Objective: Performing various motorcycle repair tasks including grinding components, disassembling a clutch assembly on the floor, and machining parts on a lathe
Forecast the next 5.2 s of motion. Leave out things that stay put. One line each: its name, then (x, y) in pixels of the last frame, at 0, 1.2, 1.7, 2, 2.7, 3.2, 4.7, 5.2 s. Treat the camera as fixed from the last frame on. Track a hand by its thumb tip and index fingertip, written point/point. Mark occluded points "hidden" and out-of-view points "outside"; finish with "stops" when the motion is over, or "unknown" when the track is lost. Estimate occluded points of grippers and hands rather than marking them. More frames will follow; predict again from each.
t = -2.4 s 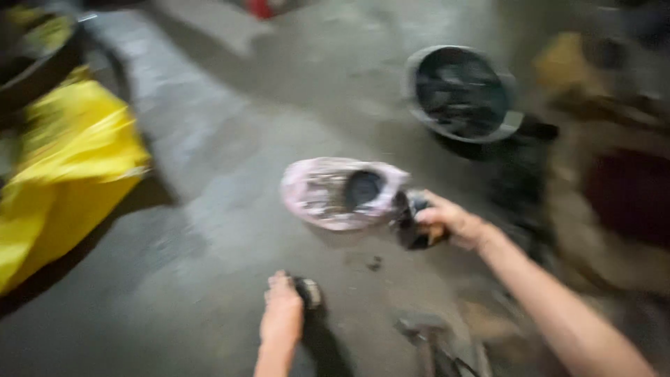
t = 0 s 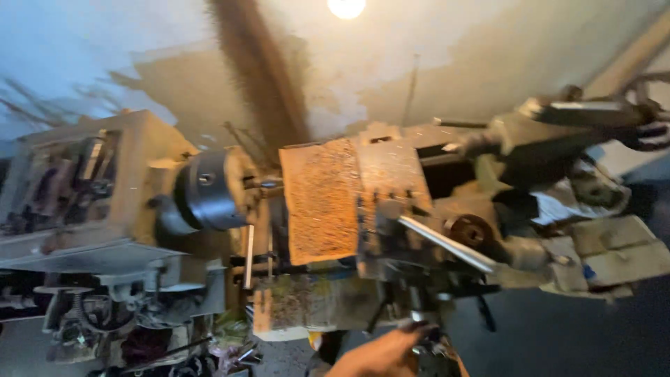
dark round clutch plate: hidden (296, 187) (283, 179) hidden hidden hidden (279, 180) (276, 182)
small dark sleeve nut: hidden (107, 189) (107, 189) (107, 189) (104, 192) (195, 126) (300, 182) (303, 188)
left hand: (415, 370)/(429, 326) (273, 228)/(269, 213) (283, 193)/(277, 157) (296, 199)/(284, 176) (288, 189)/(287, 189) (270, 200)/(269, 198) (279, 202)/(272, 170) (280, 202)/(271, 169)

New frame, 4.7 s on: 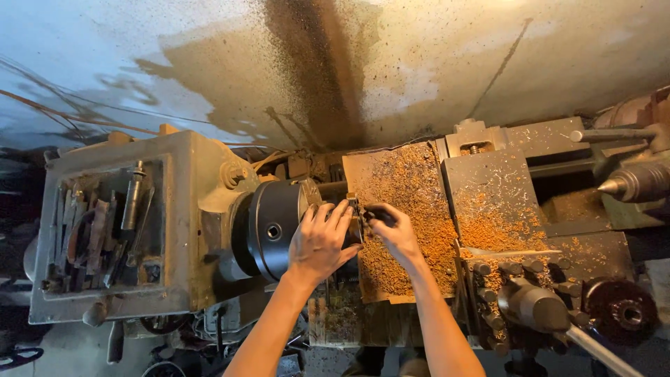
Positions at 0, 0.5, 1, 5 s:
left hand: (356, 246)/(349, 208) (357, 247)/(348, 209) (370, 237)/(363, 210) unknown
right hand: (366, 223)/(364, 208) (374, 216)/(373, 207) (372, 223)/(370, 221) (385, 185)/(368, 204)

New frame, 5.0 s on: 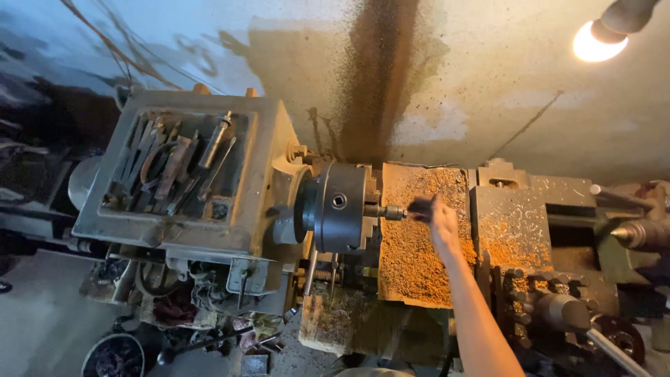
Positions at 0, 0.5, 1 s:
small dark sleeve nut: (421, 209) (421, 219) (444, 205)
right hand: (435, 186)/(411, 201) (419, 194)/(423, 218) (453, 185)/(455, 204)

